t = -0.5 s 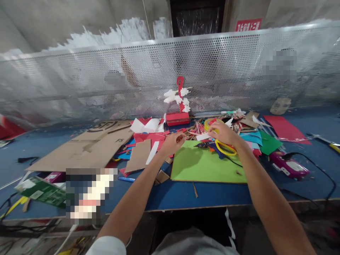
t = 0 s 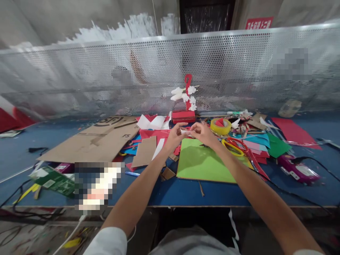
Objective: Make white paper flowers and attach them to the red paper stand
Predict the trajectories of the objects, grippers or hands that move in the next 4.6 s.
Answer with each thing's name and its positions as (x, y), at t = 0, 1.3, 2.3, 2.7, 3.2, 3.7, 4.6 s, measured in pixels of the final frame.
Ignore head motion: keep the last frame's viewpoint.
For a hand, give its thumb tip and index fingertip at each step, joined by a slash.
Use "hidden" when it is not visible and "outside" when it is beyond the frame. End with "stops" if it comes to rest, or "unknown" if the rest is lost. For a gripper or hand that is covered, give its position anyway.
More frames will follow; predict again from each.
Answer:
white paper strip: (186, 132) (192, 138) stops
left hand: (191, 133)/(188, 125) (193, 136)/(191, 138) stops
right hand: (189, 133)/(191, 132) (194, 135)/(195, 124) (194, 135)/(195, 127) (193, 135)/(195, 133) (193, 134)/(191, 135) (192, 136)/(191, 134) (190, 137)/(193, 137)

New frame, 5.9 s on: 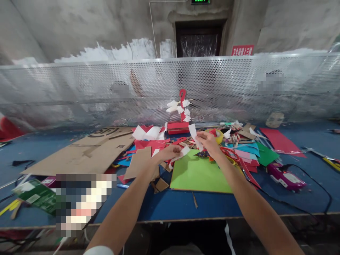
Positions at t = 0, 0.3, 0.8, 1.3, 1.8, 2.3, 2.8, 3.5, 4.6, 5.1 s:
white paper strip: (195, 137) (190, 142) (185, 148) (184, 150) (185, 147) (185, 150) (187, 147) (188, 148) (188, 144) (189, 141)
left hand: (184, 156)/(181, 154) (184, 153)/(184, 147) (182, 145)/(181, 142) (185, 154)/(185, 152) (185, 153)/(184, 153) (186, 151)/(182, 151) (184, 151)/(182, 152) (185, 152)/(183, 152) (187, 153)/(185, 152) (187, 153)/(185, 147)
right hand: (196, 137)/(195, 135) (190, 143)/(190, 140) (187, 150)/(188, 147) (187, 153)/(187, 151) (187, 151)/(187, 150) (187, 154)/(183, 149) (185, 150)/(184, 149) (187, 147)/(186, 145) stops

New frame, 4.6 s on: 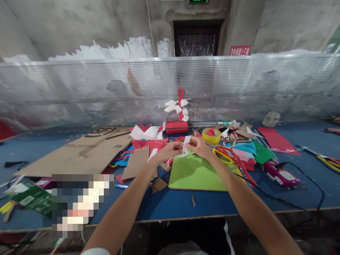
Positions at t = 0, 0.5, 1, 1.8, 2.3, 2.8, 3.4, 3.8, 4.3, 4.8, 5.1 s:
left hand: (185, 153)/(183, 151) (185, 152)/(183, 146) (185, 150)/(185, 147) (184, 144)/(181, 141) (181, 144)/(182, 142) (181, 146)/(184, 145) (183, 148)/(183, 148) (186, 147)/(183, 149) stops

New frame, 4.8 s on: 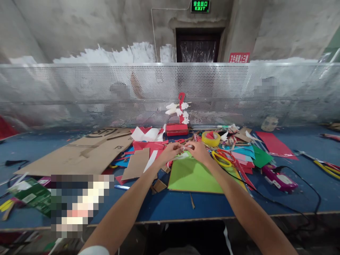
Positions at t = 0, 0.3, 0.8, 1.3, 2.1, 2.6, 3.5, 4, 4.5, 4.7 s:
right hand: (184, 148)/(184, 148) (186, 146)/(184, 147) (185, 147)/(185, 147) (187, 145)/(187, 149) (185, 147)/(185, 148) (185, 147)/(185, 149) (186, 146)/(185, 146) (188, 143)/(191, 152) (185, 148)/(184, 148) (186, 147)/(186, 150)

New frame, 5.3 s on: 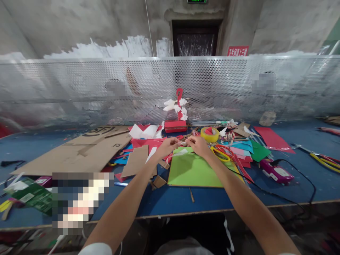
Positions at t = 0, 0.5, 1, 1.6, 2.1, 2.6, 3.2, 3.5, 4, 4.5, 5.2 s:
white paper strip: (182, 143) (182, 143) (182, 160) stops
white paper strip: (180, 153) (180, 153) (180, 151) (176, 150) (181, 147) (181, 149) (183, 148) (183, 148) (182, 148) (183, 146) (184, 145)
left hand: (183, 144)/(180, 145) (181, 147)/(178, 147) (177, 158)/(178, 153) (181, 144)/(181, 145) (184, 149)/(183, 145) (184, 148)/(183, 148) (185, 148)/(183, 149) (186, 149)/(184, 149) (186, 149)/(182, 151) (186, 146)/(184, 150) (186, 145)/(186, 146)
right hand: (186, 140)/(187, 144) (183, 145)/(184, 145) (185, 154)/(185, 154) (184, 145)/(181, 135) (184, 144)/(182, 139) (186, 142)/(184, 138) (186, 143)/(184, 135) (185, 145)/(183, 134) (184, 146)/(182, 136) (185, 145)/(184, 136) (185, 143)/(184, 136)

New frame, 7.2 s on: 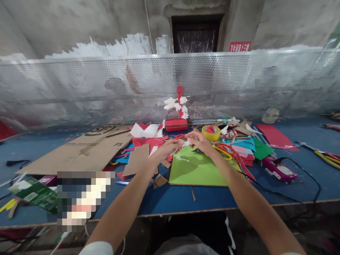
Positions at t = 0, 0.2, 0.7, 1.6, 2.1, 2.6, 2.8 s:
right hand: (188, 140)/(185, 138) (184, 150)/(181, 141) (184, 149)/(182, 148) (185, 143)/(187, 144) (186, 141)/(186, 141) (187, 143)/(187, 139) (187, 143)/(187, 138)

